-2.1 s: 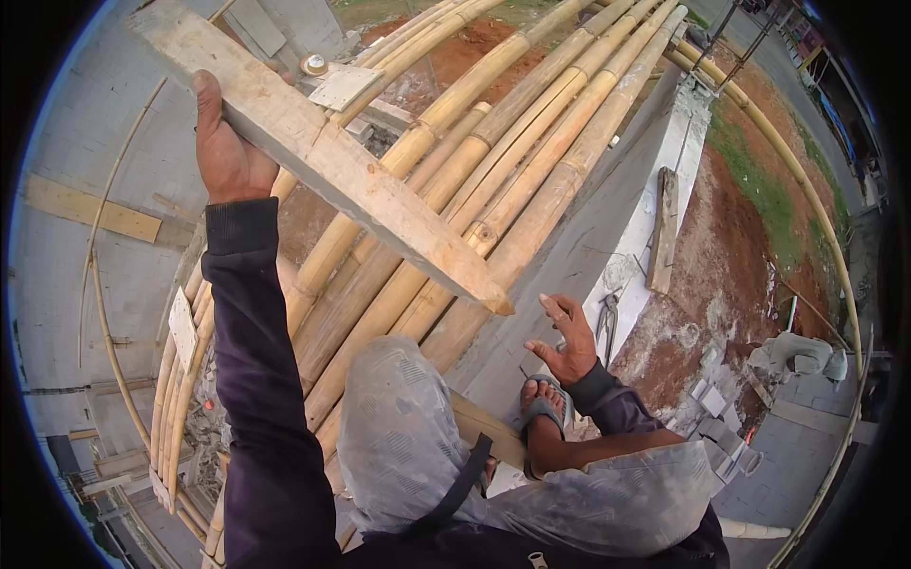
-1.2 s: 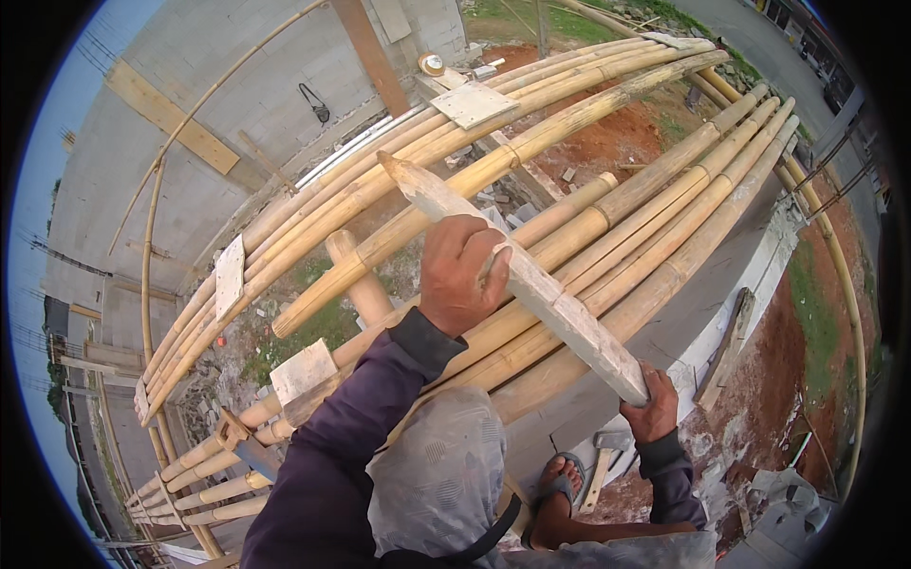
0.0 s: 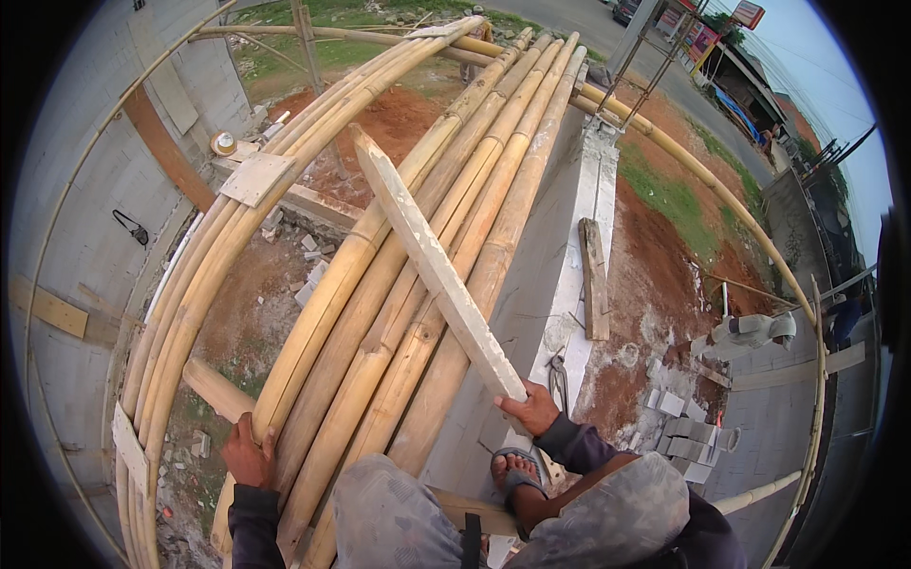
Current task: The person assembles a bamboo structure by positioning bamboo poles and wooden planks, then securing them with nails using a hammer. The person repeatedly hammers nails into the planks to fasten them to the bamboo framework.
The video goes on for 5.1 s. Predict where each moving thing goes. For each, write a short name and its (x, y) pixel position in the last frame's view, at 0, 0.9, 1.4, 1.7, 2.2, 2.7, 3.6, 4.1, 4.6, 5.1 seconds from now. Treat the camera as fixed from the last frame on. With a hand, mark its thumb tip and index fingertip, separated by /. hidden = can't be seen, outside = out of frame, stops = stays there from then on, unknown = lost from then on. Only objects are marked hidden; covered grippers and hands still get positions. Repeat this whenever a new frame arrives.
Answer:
pointed wooden plank: (438, 273) (329, 345) (349, 342) (333, 345) (334, 345) (333, 339) (324, 333) (345, 348) stops
thick yellow bamboo pole: (370, 228) (324, 293) (336, 276) (343, 271) (336, 281) (337, 271) (348, 257) (354, 243) (352, 249) (347, 259)
left hand: (268, 428)/(243, 413) (288, 420)/(263, 400) (293, 416)/(263, 390) (294, 405)/(266, 382) (300, 393)/(268, 373) (291, 406)/(280, 382) (281, 412)/(255, 384) (288, 398)/(254, 390) (290, 399)/(261, 397) (291, 399)/(265, 382)
right hand: (497, 401)/(500, 390) (463, 394)/(433, 343) (451, 400)/(430, 349) (428, 410)/(409, 356) (428, 404)/(405, 348) (430, 400)/(409, 343) (428, 408)/(404, 350) (375, 302)/(366, 271) (329, 246)/(339, 241) (339, 238)/(346, 225)

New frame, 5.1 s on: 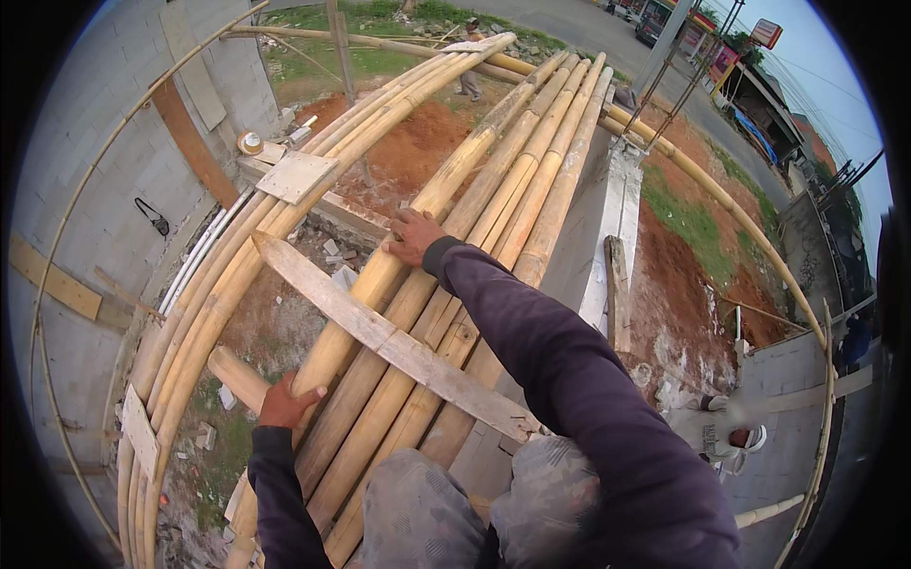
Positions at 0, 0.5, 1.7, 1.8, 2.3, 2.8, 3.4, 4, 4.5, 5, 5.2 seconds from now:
pointed wooden plank: (391, 341) (382, 342) (370, 385) (358, 383) (346, 388) (348, 392) (366, 387) (393, 389) (389, 378) (400, 383) (399, 382)
metal pincers: (584, 389) (584, 389) (584, 389) (584, 389) (586, 391) (606, 354) (602, 326) stops
metal nail: hidden hidden hidden hidden (578, 424) (578, 424) (573, 383) (505, 379) (473, 370) (482, 413) (476, 410)
left hand: (325, 393)/(297, 374) (341, 376)/(304, 367) (292, 317)/(294, 320) (283, 318)/(288, 321) (272, 321)/(277, 324) (275, 327)/(273, 331) (293, 332)/(253, 318) (398, 356)/(391, 350) (466, 384)/(466, 380) (464, 422)/(472, 416) (467, 413)/(473, 409)
right hand: (385, 240)/(390, 228) (444, 399)/(444, 364) (554, 455)/(568, 442) (549, 460)/(563, 445) (577, 395)/(585, 394) (601, 363)/(603, 362) (572, 391)/(583, 390) (520, 396)/(506, 386) (491, 369)/(481, 361) (553, 456)/(568, 435) (554, 454)/(561, 443)

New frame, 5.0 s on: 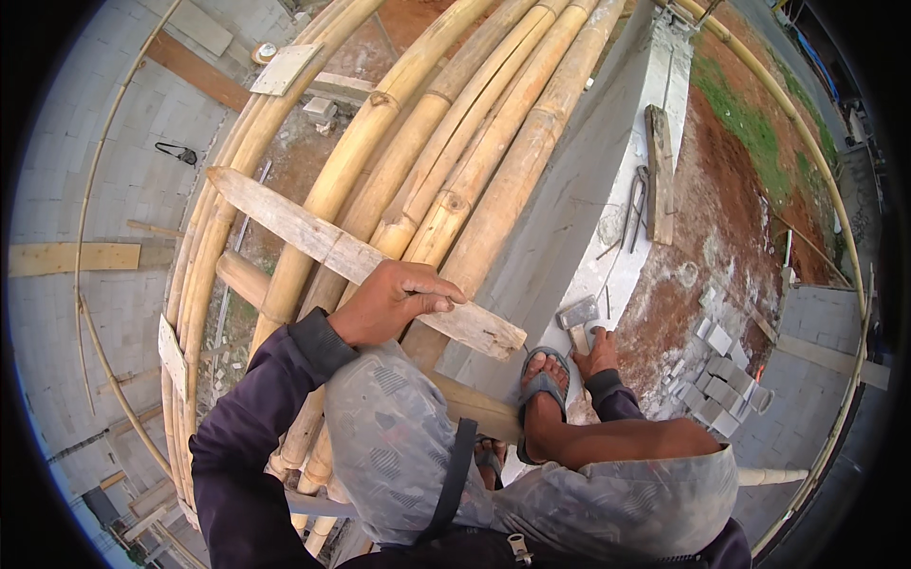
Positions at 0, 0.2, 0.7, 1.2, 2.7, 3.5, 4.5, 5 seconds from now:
pointed wooden plank: (363, 263) (361, 262) (355, 263) (356, 259) (355, 246) (351, 239) (360, 237) (359, 233)
hatchet hammer with wooden handle: (579, 334) (582, 340) (551, 300) (493, 319) (536, 333) (513, 340) (495, 332) (508, 324)
metal nail: (458, 302) (449, 296) (443, 305) hidden (431, 308) stops
left hand: (441, 311)/(452, 303) (444, 299)/(453, 295) (434, 306)/(445, 303) (430, 307)/(448, 299) (420, 252)/(410, 253) (415, 243)/(408, 241) (426, 244)/(419, 242) (428, 241)/(421, 238)
right hand: (573, 354)/(593, 331) (572, 353)/(583, 340) (566, 337)/(550, 283) (536, 340)/(501, 299) (540, 445)/(554, 404) (512, 422)/(528, 385) (496, 389)/(516, 367) (504, 389)/(523, 370)

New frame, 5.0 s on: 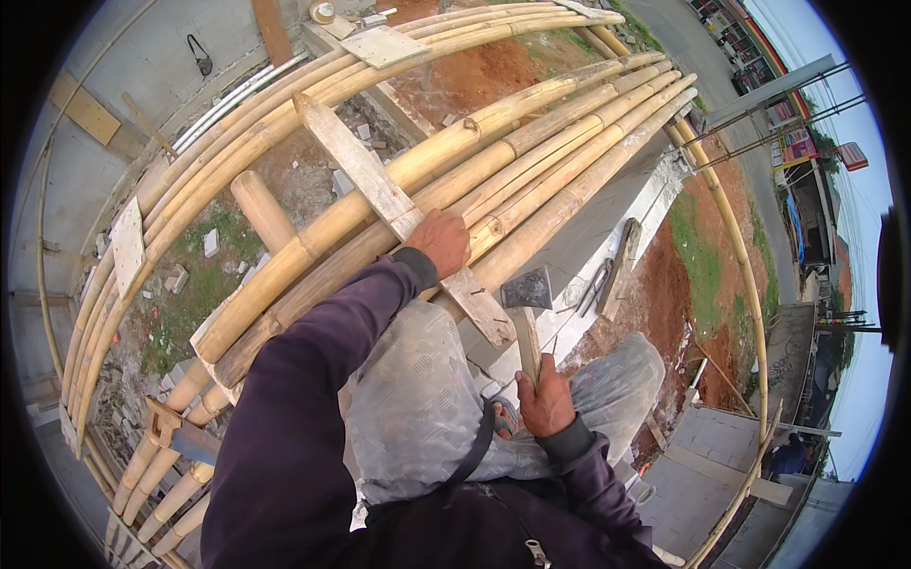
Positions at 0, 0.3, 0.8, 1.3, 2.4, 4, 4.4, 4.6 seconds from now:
pointed wooden plank: (401, 216) (404, 220) (404, 218) (400, 221) (428, 232) stops
hatchet hammer with wooden handle: (527, 320) (735, 432) (652, 403) (482, 325) (560, 356) (518, 361) stops
metal nail: hidden hidden hidden hidden hidden (557, 351) (626, 205) hidden
left hand: (463, 247)/(457, 243) (462, 247)/(456, 243) (465, 248)/(457, 246) (463, 246)/(454, 245) (451, 241)/(441, 238) (326, 243)/(318, 211) (337, 228)/(322, 213) (343, 233)/(324, 208)
right hand: (514, 364)/(529, 355) (599, 391)/(610, 372) (575, 388)/(594, 367) (495, 358)/(509, 350) (555, 389)/(567, 378) (557, 361)/(560, 357) (643, 296)/(625, 274) (486, 425)/(465, 378)

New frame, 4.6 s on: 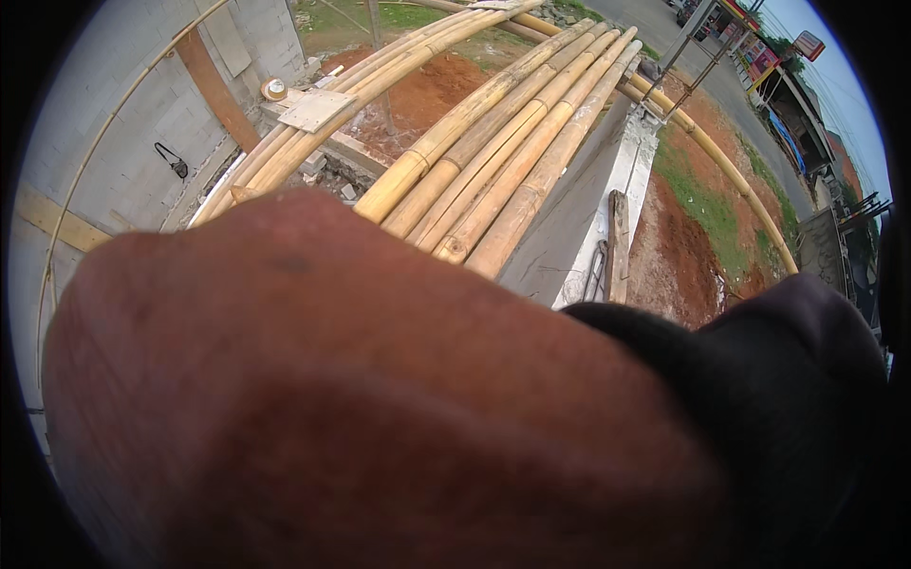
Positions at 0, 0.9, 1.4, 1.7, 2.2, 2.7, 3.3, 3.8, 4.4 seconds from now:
pointed wooden plank: (242, 195) (358, 272) (322, 277) (313, 280) (298, 297) (333, 273) (350, 272) (354, 270) (337, 260)
hatchet hammer with wooden handle: (532, 375) (532, 375) (532, 375) (532, 375) (532, 375) (532, 375) (532, 375) (605, 174) (337, 234)
metal nail: hidden hidden (431, 261) (325, 234) (312, 235) (315, 241) (319, 235) stops
left hand: (319, 297)/(298, 278) (310, 246)/(300, 249) (324, 239)/(313, 251) (324, 238)/(298, 241) (328, 240)/(320, 225) (323, 240)/(323, 245) (325, 241)/(325, 237) (328, 239)/(327, 235) (332, 238)/(331, 236)
right hand: (378, 465)/(354, 418) (455, 308)/(461, 308) (436, 262)/(439, 263) (329, 223)/(333, 220) (322, 226)/(317, 222) (527, 281)/(531, 270) (569, 394)/(575, 381) (614, 239)/(611, 230) (355, 268)/(363, 245)

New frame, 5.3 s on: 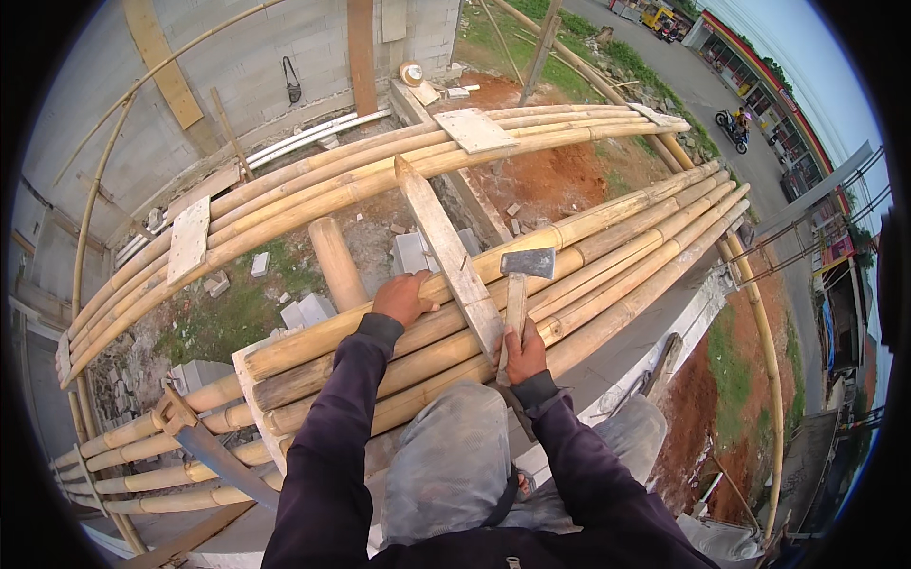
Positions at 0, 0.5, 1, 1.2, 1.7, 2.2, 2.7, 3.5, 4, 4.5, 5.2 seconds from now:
pointed wooden plank: (458, 270) (458, 270) (460, 275) (463, 278) (476, 306) (472, 302) (475, 305) (477, 307) (476, 301) stops
hatchet hammer with wooden handle: (518, 296) (522, 294) (517, 294) (509, 279) (550, 322) (529, 298) (558, 359) (565, 369) (567, 366) (564, 367) (539, 277)
left hand: (436, 308)/(425, 273) (440, 264)/(431, 262) (448, 236)/(436, 249) (447, 235)/(429, 250) (439, 230)/(425, 242) (439, 228)/(423, 243) (441, 227)/(423, 242) (455, 233)/(440, 236) (452, 232)/(446, 238) (445, 216)/(431, 219) (440, 216)/(412, 224)
right hand: (510, 327)/(507, 331) (515, 325)/(513, 331) (507, 330)/(512, 329) (500, 332)/(512, 321) (539, 368)/(554, 359) (522, 356)/(535, 346) (547, 398)/(562, 392) (543, 409)/(549, 405) (543, 408)/(549, 405) (537, 409)/(546, 403) (538, 334)/(549, 321)

